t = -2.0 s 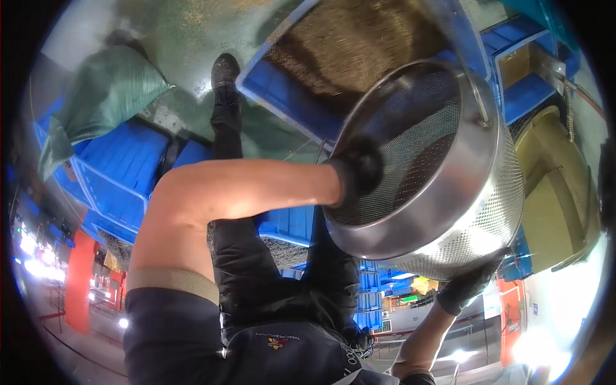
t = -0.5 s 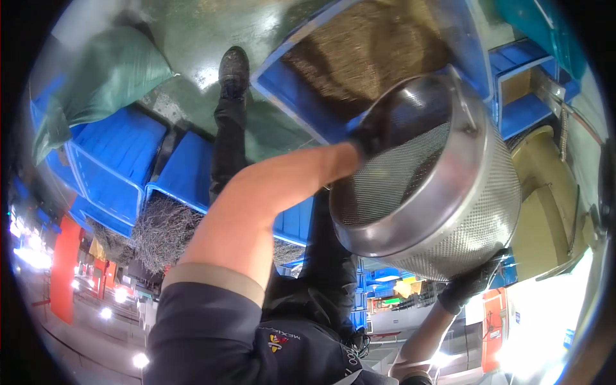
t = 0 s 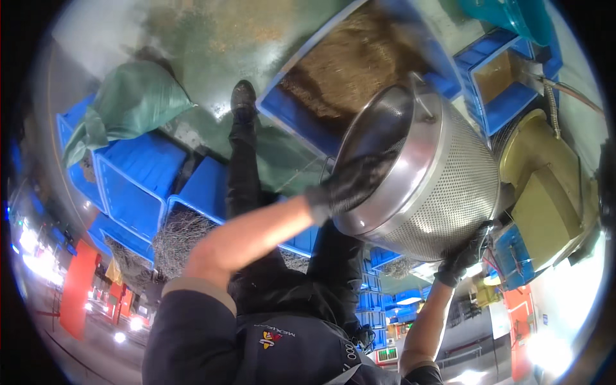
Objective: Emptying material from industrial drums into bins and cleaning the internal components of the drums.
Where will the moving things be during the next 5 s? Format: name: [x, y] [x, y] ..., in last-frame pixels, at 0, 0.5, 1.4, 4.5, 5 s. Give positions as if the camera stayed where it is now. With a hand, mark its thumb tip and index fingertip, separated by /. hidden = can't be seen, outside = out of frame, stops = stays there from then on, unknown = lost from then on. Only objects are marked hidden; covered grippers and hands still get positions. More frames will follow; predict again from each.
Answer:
perforated steel basket: [419, 173] [401, 163] [354, 144] [340, 135] [355, 125]
left hand: [378, 169]/[388, 159] [442, 253]/[450, 243] [399, 270]/[405, 261] [403, 173]/[397, 168] [413, 195]/[405, 194]
right hand: [484, 232]/[485, 221] [456, 226]/[463, 219] [493, 233]/[491, 216] [409, 215]/[421, 209] [401, 241]/[398, 234]

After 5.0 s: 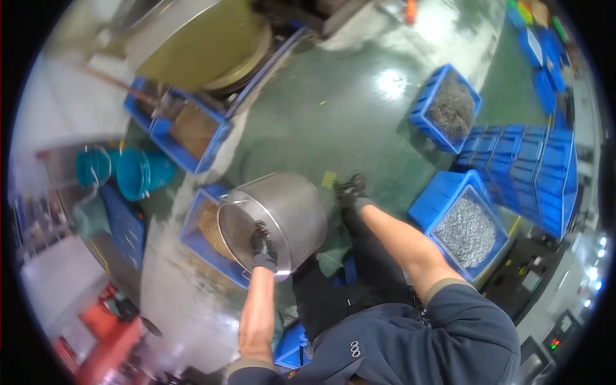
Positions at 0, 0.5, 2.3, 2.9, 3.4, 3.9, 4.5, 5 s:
perforated steel basket: [272, 224] [338, 171] [402, 152] [402, 152] hidden hidden hidden hidden
left hand: [259, 225]/[267, 225] [365, 178]/[356, 177] [236, 196]/[251, 191] [173, 152]/[187, 145] [169, 145]/[176, 139] [172, 131]/[181, 126] [195, 169]/[202, 159] [149, 11]/[150, 15]
right hand: [343, 190]/[342, 188] [421, 282]/[419, 277] [434, 197]/[430, 195] [397, 103]/[395, 115] [402, 67]/[405, 73] outside outside outside

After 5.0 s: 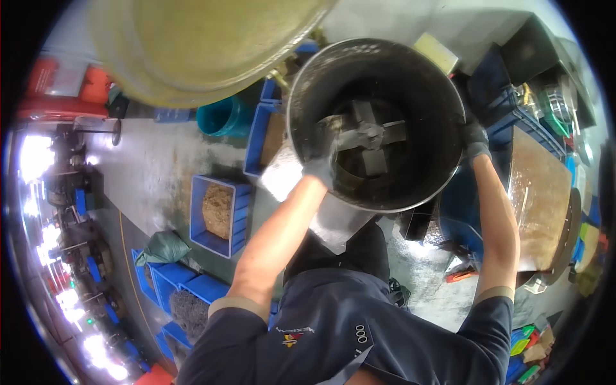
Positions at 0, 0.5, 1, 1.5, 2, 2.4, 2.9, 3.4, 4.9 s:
left hand: [337, 121]/[337, 116] [353, 110]/[347, 110] [351, 108]/[346, 105] unknown
right hand: [458, 115]/[466, 116] [469, 136]/[469, 132] [469, 138]/[471, 138] [468, 133]/[469, 134] [466, 132]/[468, 135] [466, 136]/[468, 137] [463, 136]/[464, 133] [463, 136]/[462, 129] [465, 139]/[466, 137]

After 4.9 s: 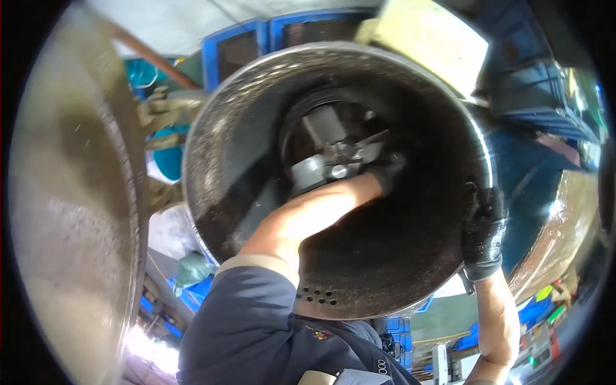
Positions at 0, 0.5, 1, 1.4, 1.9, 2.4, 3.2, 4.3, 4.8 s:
left hand: [398, 164]/[392, 154] [288, 127]/[298, 123] [274, 163]/[268, 160] [297, 159]/[290, 156] [300, 119]/[293, 115] [322, 93]/[315, 85] [358, 93]/[357, 82] [408, 155]/[409, 148] [389, 196]/[387, 193]
right hand: [476, 191]/[479, 183] [480, 189]/[484, 179] [477, 183]/[481, 169] [485, 187]/[491, 173] [485, 190]/[492, 178] [483, 195]/[488, 184] [478, 198]/[480, 187] [463, 201]/[478, 170] [466, 201]/[483, 168]

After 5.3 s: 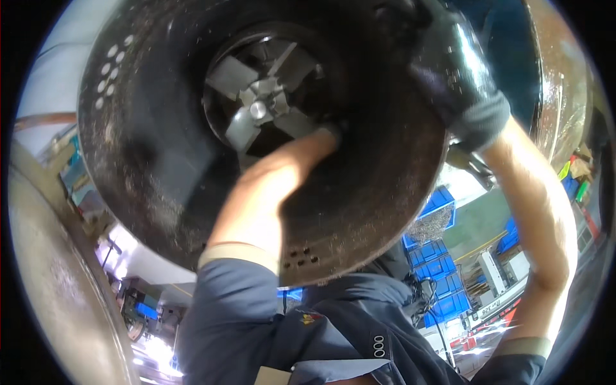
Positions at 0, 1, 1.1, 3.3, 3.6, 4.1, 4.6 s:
left hand: [350, 120]/[347, 115] [321, 168]/[318, 154] [320, 166]/[316, 152] [336, 139]/[336, 130] [301, 154]/[296, 131] [190, 315]/[173, 301] [259, 265]/[262, 259]
right hand: [406, 58]/[395, 31] outside outside [369, 120]/[363, 114] [383, 136]/[390, 133] [385, 79]/[376, 79] [372, 226]/[364, 216]

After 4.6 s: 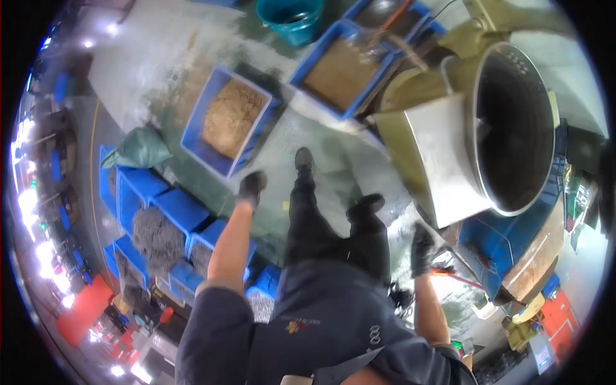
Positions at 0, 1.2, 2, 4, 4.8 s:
left hand: [260, 174]/[264, 173] [247, 198]/[252, 198] [261, 145]/[268, 136] [433, 184]/[430, 181] [414, 181]/[408, 178]
right hand: [419, 236]/[421, 225] [364, 116]/[364, 116] [407, 178]/[401, 165] [471, 152]/[468, 150] [440, 174]/[437, 177]

